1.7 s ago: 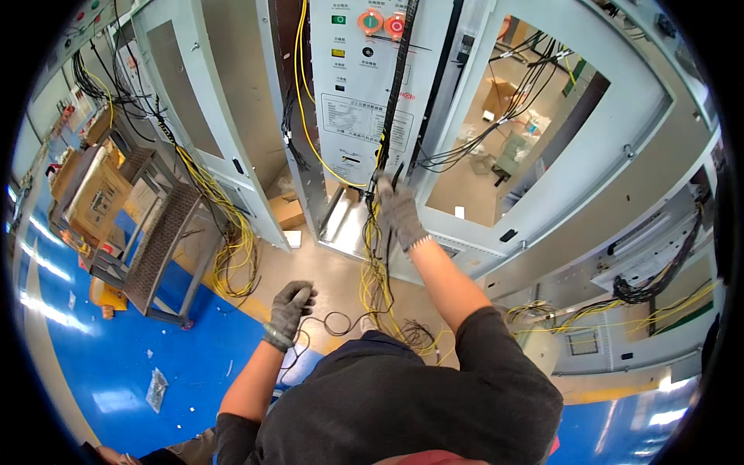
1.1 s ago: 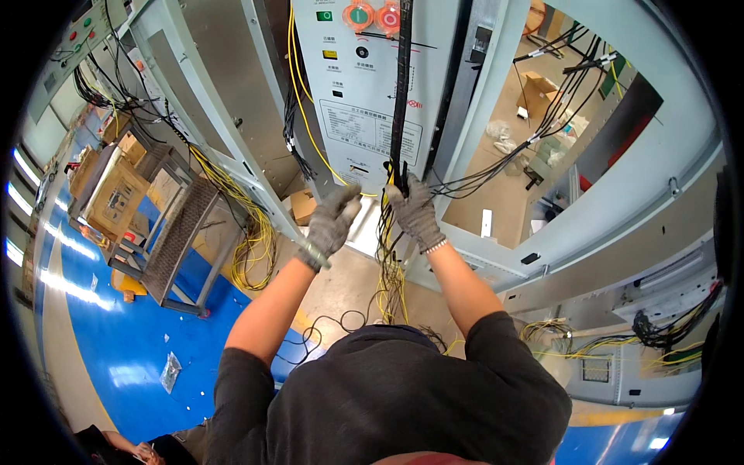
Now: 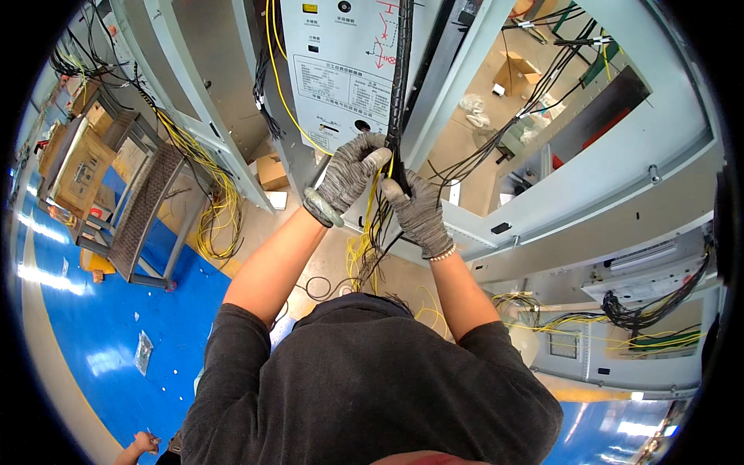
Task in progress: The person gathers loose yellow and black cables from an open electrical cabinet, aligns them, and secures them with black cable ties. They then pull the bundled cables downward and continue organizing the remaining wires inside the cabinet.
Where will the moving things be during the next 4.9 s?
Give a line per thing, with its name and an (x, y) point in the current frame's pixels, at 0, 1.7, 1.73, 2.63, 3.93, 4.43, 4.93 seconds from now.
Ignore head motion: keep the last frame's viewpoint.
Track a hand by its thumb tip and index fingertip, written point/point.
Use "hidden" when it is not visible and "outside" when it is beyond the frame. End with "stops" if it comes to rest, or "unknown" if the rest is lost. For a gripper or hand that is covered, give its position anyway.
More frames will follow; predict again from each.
black and yellow cable bundle: (391, 160) (334, 144) (333, 142) (327, 134) (328, 146) stops
black spiral wrap strip: hidden (341, 201) (338, 200) (328, 210) (322, 218) (316, 231) (314, 217)
left hand: (385, 154)/(389, 148) (336, 156)/(335, 159) (334, 157)/(335, 159) (336, 162)/(339, 153) (333, 164)/(329, 152) (322, 164)/(314, 139) (321, 165)/(325, 153)
right hand: (385, 184)/(391, 180) (343, 158)/(348, 157) (341, 155)/(346, 156) (326, 145)/(343, 144) (327, 142)/(316, 135) (334, 144)/(331, 133) (332, 152)/(333, 147)

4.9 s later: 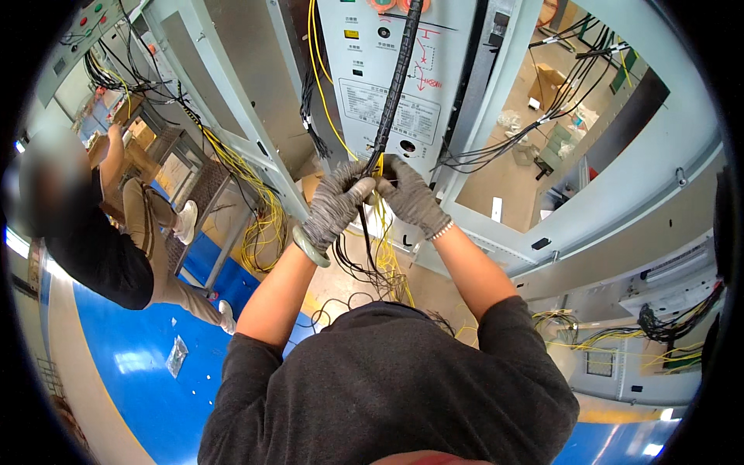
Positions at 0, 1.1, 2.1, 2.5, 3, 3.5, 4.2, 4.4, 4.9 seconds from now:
black spiral wrap strip: (365, 230) (378, 229) (386, 220) (381, 220) (381, 226) (385, 233) (379, 235) (380, 231) (383, 228)
left hand: (373, 182)/(375, 171) (374, 186)/(381, 176) (377, 182)/(378, 175) (375, 184)/(371, 169) (370, 180)/(374, 165) (368, 179)/(375, 169) (354, 177)/(360, 165) (356, 176)/(365, 172) (364, 175)/(376, 176)
right hand: (381, 171)/(382, 166) (382, 162)/(379, 186) (390, 172)/(385, 164) (374, 153)/(376, 140) (380, 177)/(376, 175) (386, 160)/(366, 170) (373, 168)/(361, 164) (373, 168)/(365, 172) (382, 168)/(381, 168)

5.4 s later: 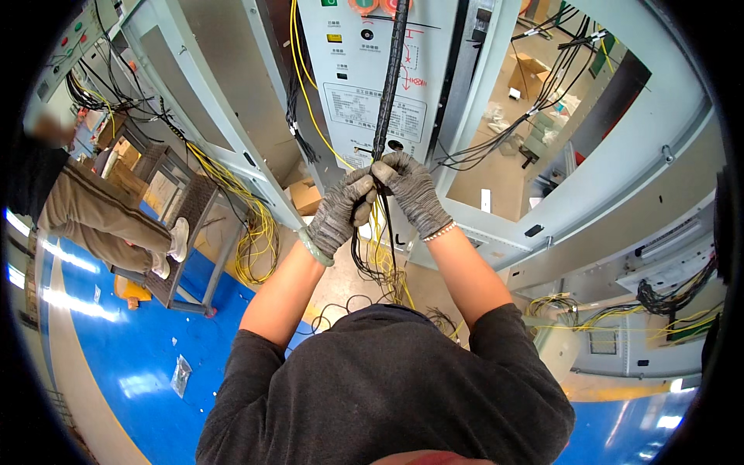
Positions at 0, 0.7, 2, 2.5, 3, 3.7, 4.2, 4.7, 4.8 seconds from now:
black and yellow cable bundle: (377, 163) (378, 168) (381, 147) (377, 150) (393, 174) (392, 170) (389, 174) (359, 151) (349, 155)
black spiral wrap strip: (389, 230) (401, 243) (412, 224) (399, 175) (385, 127) (358, 238) (400, 184) (455, 245) (486, 254)
left hand: (367, 179)/(376, 183) (372, 183)/(375, 171) (384, 156)/(380, 152) (389, 152)/(380, 149) (380, 163)/(386, 143) (387, 173)/(383, 175) (388, 160)/(390, 150) (365, 138)/(361, 140) (362, 139)/(360, 139)
right hand: (379, 166)/(377, 168) (386, 176)/(390, 167) (395, 156)/(396, 152) (382, 199)/(382, 183) (374, 216)/(373, 223) (392, 176)/(405, 167) (403, 150)/(402, 155) (508, 346)/(513, 338) (568, 379)/(575, 374)

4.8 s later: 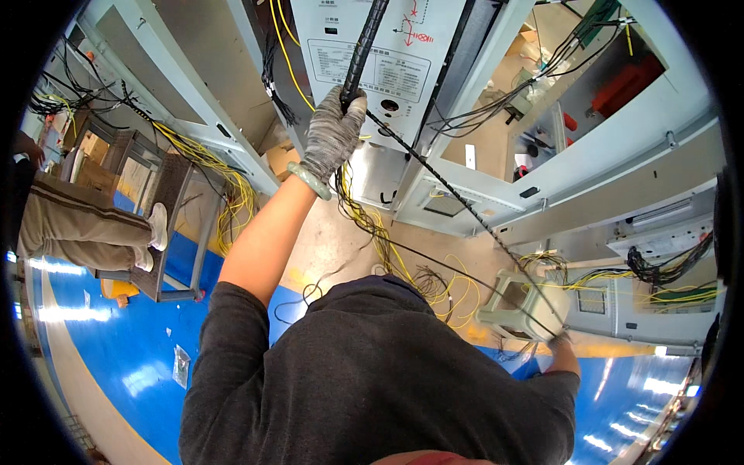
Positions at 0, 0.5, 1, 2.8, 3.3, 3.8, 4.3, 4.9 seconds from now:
black and yellow cable bundle: (345, 116) (371, 130) (399, 144) (371, 130) (405, 148) (425, 141) (412, 155) (338, 114)
black spiral wrap strip: (471, 209) (404, 163) hidden (395, 214) (404, 198) (416, 175) (434, 140) (453, 229)
left hand: (362, 98)/(357, 97) (392, 116)/(392, 116) (385, 132)/(382, 118) (396, 127)/(391, 124) (388, 136)/(387, 127) (447, 197)/(440, 177) (415, 135)/(417, 139) (356, 106)/(345, 105)
right hand: (557, 335)/(562, 330) (400, 220)/(405, 191) (386, 165)/(399, 150) (444, 264)/(442, 245) (396, 171)/(391, 177) (437, 135)/(420, 129) (439, 138)/(447, 123) (582, 338)/(585, 338)

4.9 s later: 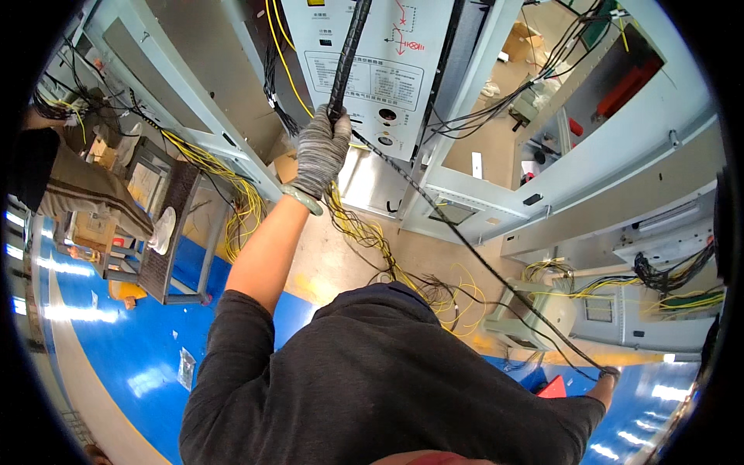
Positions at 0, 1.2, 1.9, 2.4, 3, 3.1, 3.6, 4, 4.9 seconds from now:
black and yellow cable bundle: (332, 126) (399, 160) (402, 166) (399, 161) (357, 145) (347, 136) (365, 152) (385, 160) (349, 137)
black spiral wrap strip: (465, 242) hidden hidden hidden (413, 212) (461, 214) (416, 203) (450, 223) (480, 241)
left hand: (348, 118)/(339, 117) (403, 155)/(381, 130) (385, 167)/(389, 141) (416, 202)/(409, 184) (373, 131)/(372, 136) (364, 124)/(359, 129) (376, 151)/(383, 141) (374, 154)/(378, 144) (359, 140)/(359, 136)
right hand: (595, 353)/(598, 354) (390, 187)/(389, 172) (388, 193)/(388, 186) (402, 156)/(398, 151) (440, 282)/(443, 272) (535, 329)/(538, 327) (465, 274)/(465, 257) (376, 172)/(386, 166) (566, 354)/(572, 352)

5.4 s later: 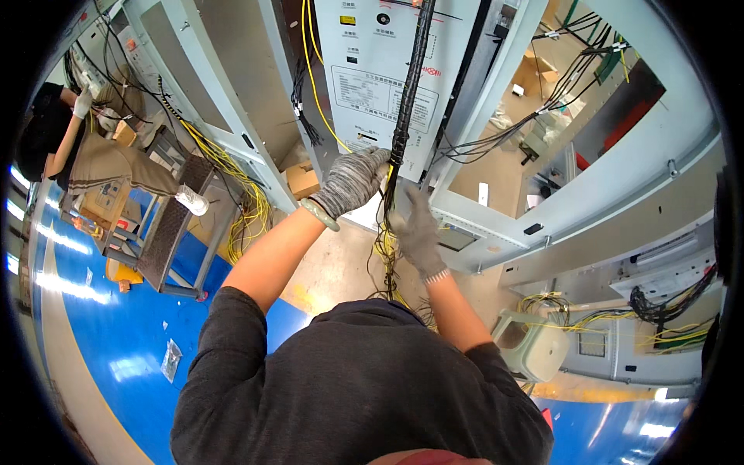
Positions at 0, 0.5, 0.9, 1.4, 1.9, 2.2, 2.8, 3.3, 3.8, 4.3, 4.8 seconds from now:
black and yellow cable bundle: (393, 172) (388, 176) (369, 163) (358, 159) (386, 190) (400, 195) (416, 196) (385, 179) (351, 162) (392, 190) (404, 193)
black spiral wrap strip: (461, 257) (430, 240) (389, 218) (480, 265) (447, 253) (385, 229) (399, 213) (410, 199) (468, 264) (450, 252) (405, 222)
left hand: (382, 167)/(386, 156) (391, 180)/(399, 175) (376, 164)/(374, 161) (368, 156)/(366, 151) (383, 189)/(389, 172) (387, 185)/(390, 177) (420, 234)/(415, 218) (395, 168)/(393, 172) (361, 150)/(358, 143) (385, 185)/(390, 172) (402, 194)/(410, 192)
right hand: (398, 223)/(407, 203) (367, 204)/(372, 196) (396, 268)/(397, 250) (568, 362)/(573, 357) (369, 212)/(378, 198) (390, 207)/(400, 201) (423, 181)/(408, 182) (413, 240)/(414, 230) (572, 367)/(574, 366) (380, 210)/(388, 200) (393, 209)/(384, 211)

